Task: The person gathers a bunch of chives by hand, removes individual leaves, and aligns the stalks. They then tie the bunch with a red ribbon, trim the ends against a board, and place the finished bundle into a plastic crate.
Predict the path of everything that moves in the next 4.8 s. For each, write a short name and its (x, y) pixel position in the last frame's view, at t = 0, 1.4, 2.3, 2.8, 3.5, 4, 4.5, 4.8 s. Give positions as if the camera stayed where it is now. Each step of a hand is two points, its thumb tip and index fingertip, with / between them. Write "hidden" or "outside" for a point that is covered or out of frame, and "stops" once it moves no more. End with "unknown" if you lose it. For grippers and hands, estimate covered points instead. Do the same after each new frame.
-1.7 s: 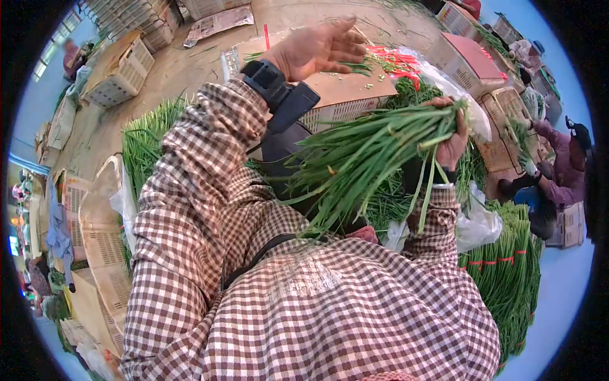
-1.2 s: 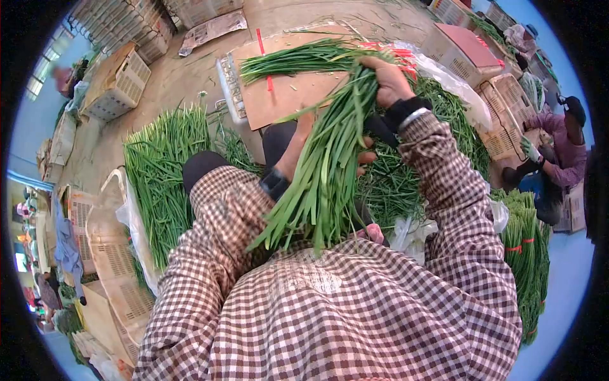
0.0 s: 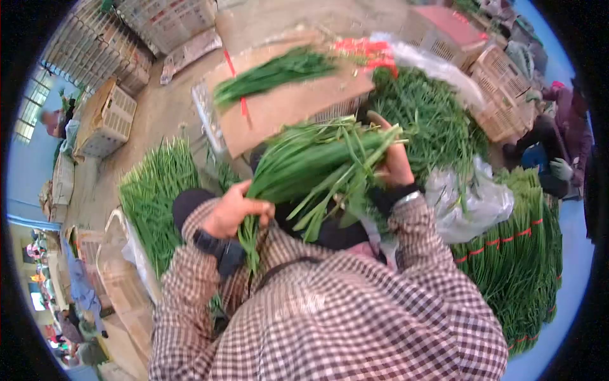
bunch of green chives: (309, 164) (287, 178) (293, 192) (292, 191) (288, 191) (293, 192) (287, 188) (278, 179)
single chive leaf: hidden hidden hidden hidden hidden hidden (334, 171) (366, 152)
left hand: (271, 207)/(275, 196) (242, 197)/(256, 203) (261, 216)/(260, 217) (264, 217)/(262, 215) (265, 219)/(263, 215) (264, 220)/(265, 214) (259, 215)/(258, 199) (243, 212)/(243, 184)
right hand: (373, 132)/(365, 121) (347, 141)/(341, 139) (352, 163)/(350, 161) (343, 163)/(348, 149) (325, 159)/(331, 138) (390, 124)/(393, 119) (339, 139)/(339, 137) (403, 127)/(404, 124)

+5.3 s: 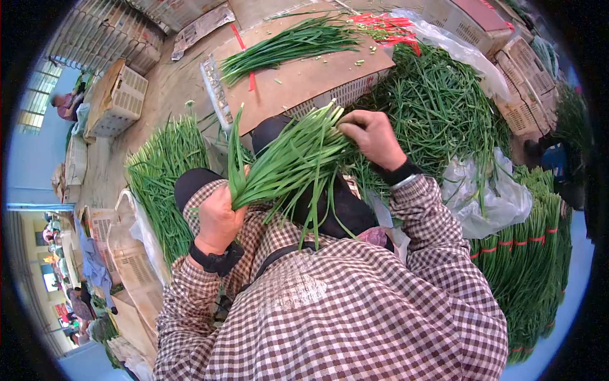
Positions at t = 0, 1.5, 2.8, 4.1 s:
left hand: (245, 197)/(247, 169) (230, 187)/(249, 167) (240, 198)/(270, 184) (236, 187)/(261, 167)
right hand: (345, 126)/(345, 123) (353, 126)/(350, 118) (348, 115)/(351, 110) (382, 113)/(382, 111)

